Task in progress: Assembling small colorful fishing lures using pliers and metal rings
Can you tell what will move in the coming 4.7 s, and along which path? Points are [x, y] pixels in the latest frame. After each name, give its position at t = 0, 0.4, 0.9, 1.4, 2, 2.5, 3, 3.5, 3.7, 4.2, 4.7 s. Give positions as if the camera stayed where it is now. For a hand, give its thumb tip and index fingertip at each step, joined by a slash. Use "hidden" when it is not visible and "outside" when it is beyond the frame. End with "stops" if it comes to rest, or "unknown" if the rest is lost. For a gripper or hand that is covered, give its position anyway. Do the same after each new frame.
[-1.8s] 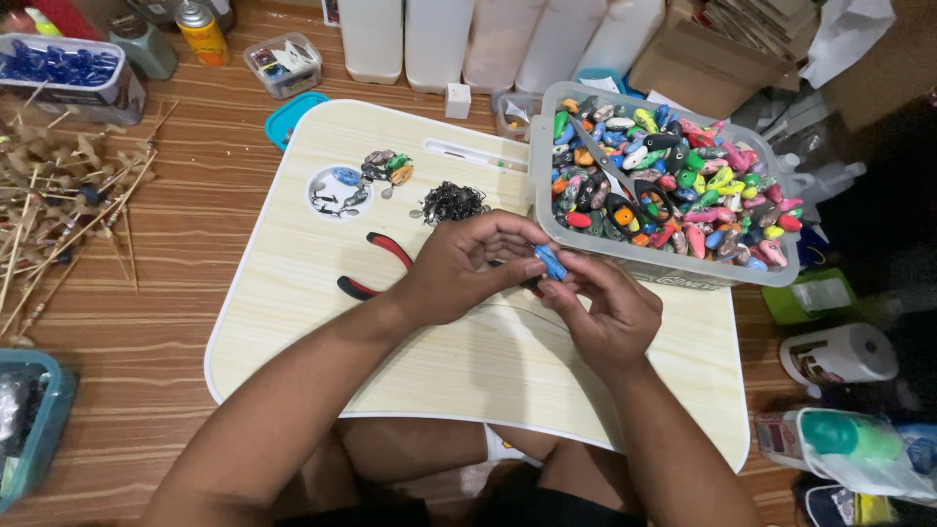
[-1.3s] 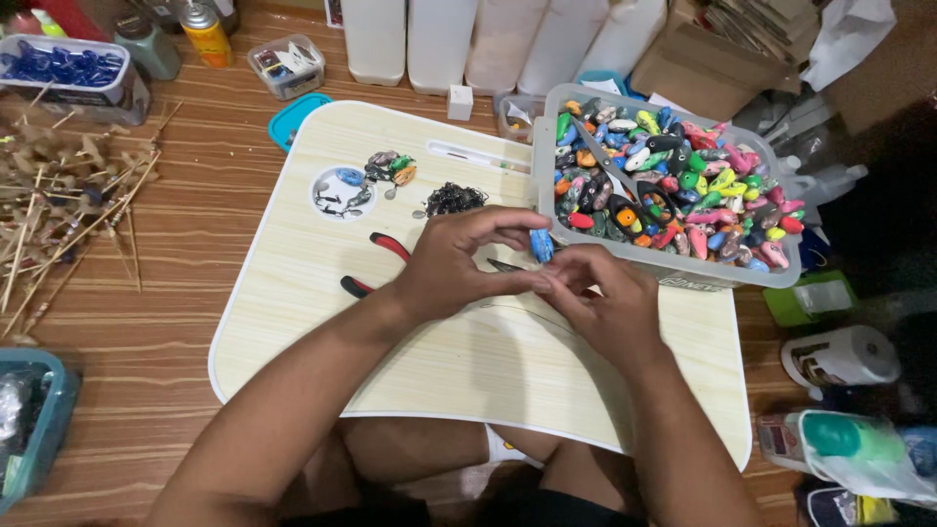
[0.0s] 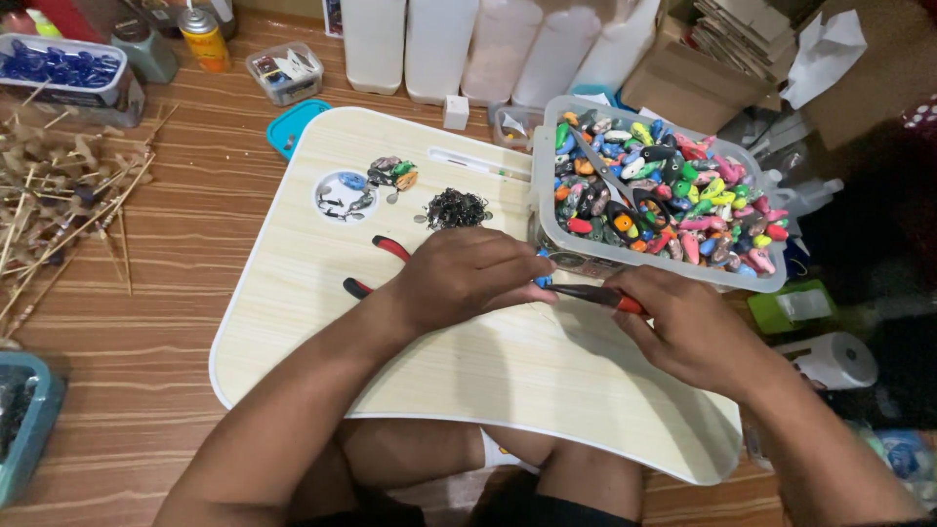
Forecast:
small blue fishing lure: [543, 269] [540, 269] [541, 268] [532, 256] [532, 229] [544, 253] [541, 263] [543, 269] stops
red-handled long-nose pliers: [609, 297] [603, 294] [603, 290] [591, 281] [528, 290] [525, 279] stops
left hand: [548, 290]/[549, 266] [549, 290]/[544, 269] [545, 288]/[543, 266] [537, 273]/[533, 254] [529, 244]/[538, 200] [540, 267]/[549, 245] [541, 276]/[553, 250] [537, 287]/[552, 259] [536, 286]/[552, 257] [534, 273]/[557, 243] [531, 268]/[555, 246]
right hand: [623, 318]/[613, 299] [617, 310]/[607, 287] [622, 302]/[622, 283] [606, 292]/[612, 276] [529, 305]/[531, 274] [554, 268]/[553, 239] [553, 285]/[559, 260] [559, 289]/[567, 266] [556, 290]/[567, 266] [551, 291]/[571, 272] [540, 298]/[567, 279]

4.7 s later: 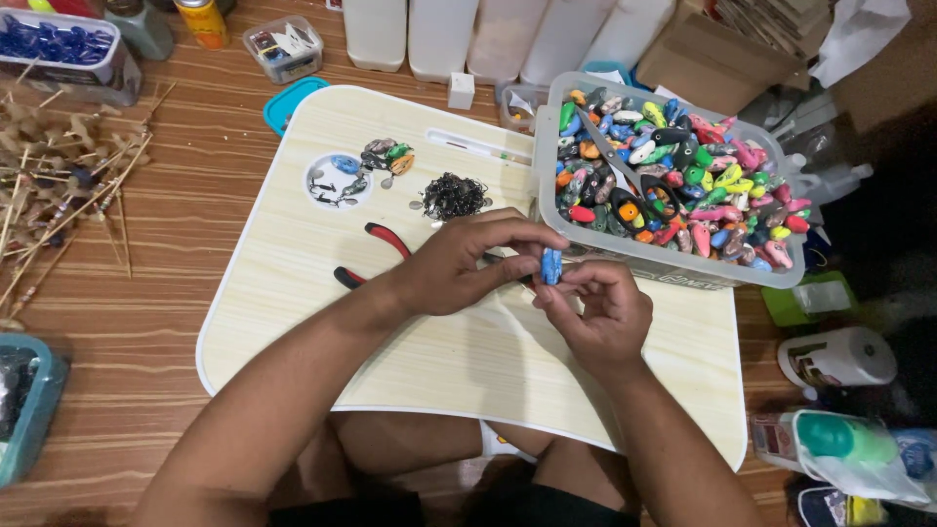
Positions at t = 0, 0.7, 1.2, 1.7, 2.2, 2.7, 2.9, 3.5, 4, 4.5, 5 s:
small blue fishing lure: [550, 265] [545, 258] [543, 249] [539, 242] [536, 235] [538, 244] [537, 245] [547, 245] [541, 257] [517, 227] [530, 239]
red-handled long-nose pliers: [523, 274] [523, 274] [544, 288] [564, 287] [610, 290] [591, 294] [590, 295] [593, 295] [587, 294] [581, 286] [529, 292]
left hand: [532, 265]/[558, 242] [539, 295]/[556, 235] [538, 284]/[555, 216] [535, 277]/[546, 218] [530, 266]/[543, 211] [539, 276]/[551, 217] [540, 278]/[550, 220] [539, 277]/[553, 212] [531, 287]/[550, 210] [506, 224]/[520, 204] [518, 240]/[534, 217]
right hand: [542, 294]/[572, 275] [541, 290]/[567, 251] [565, 325]/[578, 299] [574, 326]/[607, 300] [613, 325]/[622, 296] [593, 313]/[585, 292] [596, 315]/[585, 291] [591, 308]/[591, 297] [582, 305]/[607, 311] [584, 311]/[595, 298] [531, 300]/[556, 280]

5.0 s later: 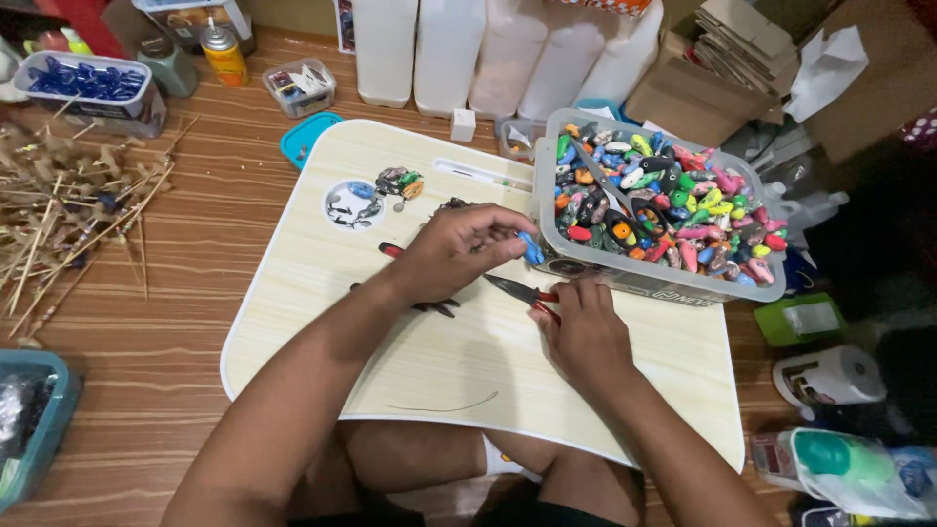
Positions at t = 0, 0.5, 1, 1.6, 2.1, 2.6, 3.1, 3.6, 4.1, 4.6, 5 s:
small blue fishing lure: [531, 249] [545, 269] [548, 274] [543, 277] [541, 275] [544, 273] [546, 275] [546, 275] [539, 271] [544, 273] [550, 272]
red-handled long-nose pliers: [531, 296] [524, 270] stops
left hand: [521, 250]/[534, 230] [534, 276]/[541, 256] [537, 279]/[545, 261] [538, 283]/[554, 263] [534, 284]/[550, 260] [540, 290]/[553, 258] [539, 289]/[550, 257] [538, 287]/[547, 259] [536, 286]/[551, 263] [537, 283]/[550, 260] [535, 275]/[552, 250]
right hand: [532, 310]/[555, 293] [553, 283]/[559, 260] [550, 295]/[559, 271] [563, 294]/[567, 276] [561, 293]/[565, 276] [562, 294]/[569, 274] [562, 293]/[570, 275] [560, 295]/[568, 273] [546, 292]/[551, 276] [549, 294]/[560, 287] [541, 290]/[566, 271]

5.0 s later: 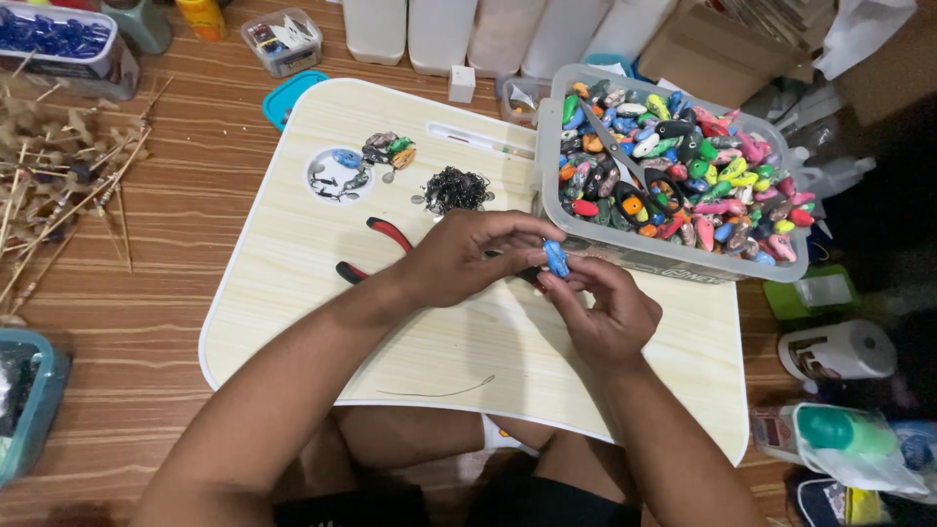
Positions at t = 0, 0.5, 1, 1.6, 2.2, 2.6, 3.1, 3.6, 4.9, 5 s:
small blue fishing lure: [556, 258] [542, 248] [525, 225] [535, 244] [542, 255] [540, 255] [533, 253] [529, 238] [555, 259] [556, 259]
red-handled long-nose pliers: [530, 274] [530, 274] [527, 286] [624, 304] [620, 300] [614, 307] [606, 283] [603, 271] [535, 278] [535, 278]
left hand: [539, 263]/[560, 234] [528, 235]/[554, 224] [529, 272]/[537, 193] [540, 266]/[555, 223] [547, 282]/[555, 256] [542, 283]/[548, 252] [540, 273]/[535, 252] [537, 256]/[538, 234] [540, 282]/[567, 233] [538, 281]/[563, 239]
right hand: [546, 275]/[574, 255] [534, 278]/[571, 273] [552, 315]/[554, 272] [628, 320]/[632, 312] [649, 302]/[653, 277] [649, 303]/[660, 278] [653, 248]/[664, 245] [627, 257]/[651, 246] [554, 271]/[557, 243] [559, 269]/[559, 250]

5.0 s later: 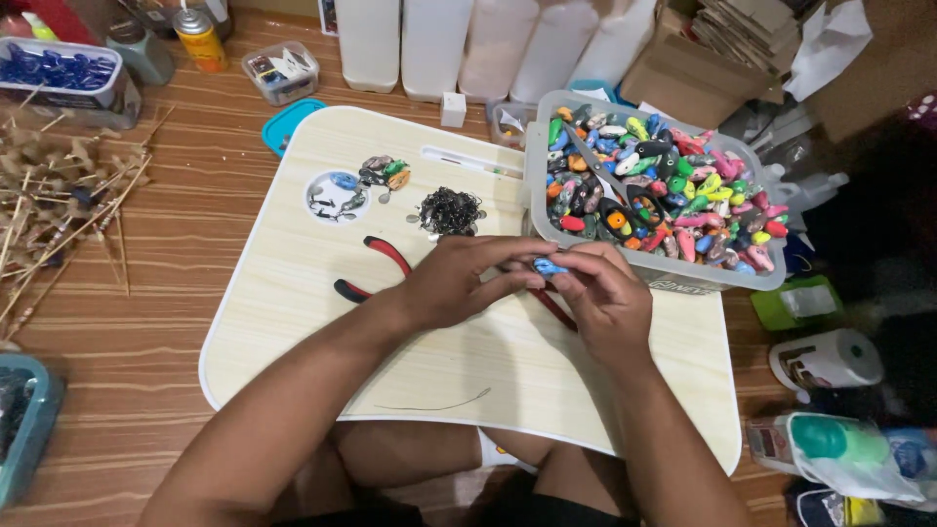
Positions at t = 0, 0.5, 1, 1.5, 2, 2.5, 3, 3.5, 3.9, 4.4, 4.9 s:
left hand: [534, 287]/[555, 247] [538, 288]/[548, 254] [534, 278]/[550, 247] [540, 285]/[549, 252] [538, 277]/[553, 257] [538, 284]/[551, 258] [540, 284]/[551, 248] [538, 284]/[551, 255] [539, 290]/[547, 258] [533, 283]/[539, 258] [536, 280]/[548, 254]
right hand: [552, 277]/[552, 259] [559, 272]/[566, 251] [572, 270]/[576, 253] [558, 281]/[559, 258] [564, 283]/[567, 260] [569, 286]/[573, 265] [565, 291]/[578, 266] [561, 295]/[579, 274] [547, 296]/[565, 261] [552, 294]/[571, 283] [546, 294]/[562, 265]

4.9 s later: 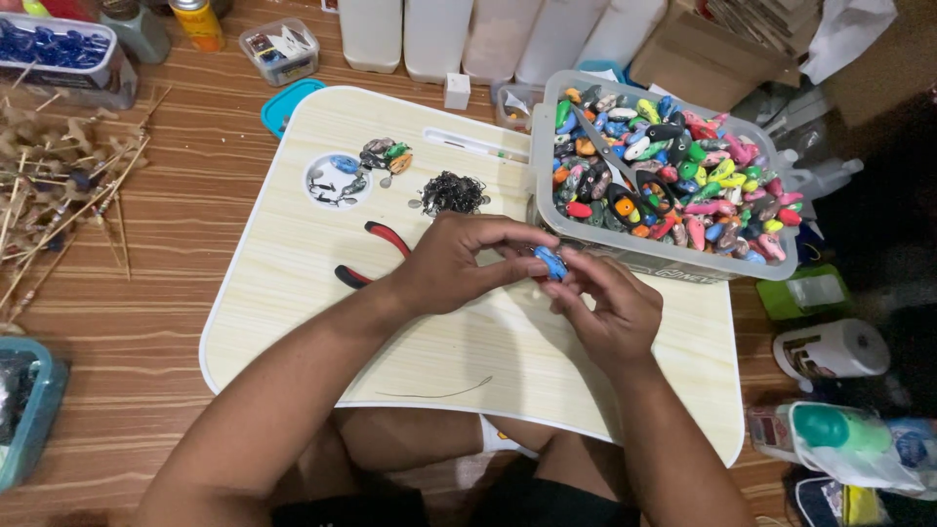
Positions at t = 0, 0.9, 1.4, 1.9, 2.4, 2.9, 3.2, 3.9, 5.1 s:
small blue fishing lure: [550, 263] [551, 264] [367, 132] [382, 177] [381, 182] [381, 182] [381, 182] [387, 182] [512, 226]
thin curved metal wire: [438, 395] [438, 395] [438, 395] [438, 395] [438, 395] [438, 395] [422, 377] [472, 307] [494, 265]
left hand: [540, 269]/[552, 242] [539, 277]/[550, 246] [361, 120]/[383, 107] [382, 150]/[391, 132] [359, 221]/[376, 204] [358, 275]/[365, 261] [339, 264]/[346, 245] [380, 171]/[382, 151] [512, 190]/[517, 222]
right hand: [549, 283]/[566, 253] [554, 281]/[567, 255] [537, 288]/[544, 259] [498, 307]/[495, 285] [474, 325]/[466, 312] [469, 338]/[461, 327] [420, 384]/[413, 372] [481, 312]/[472, 303] [504, 251]/[528, 218]

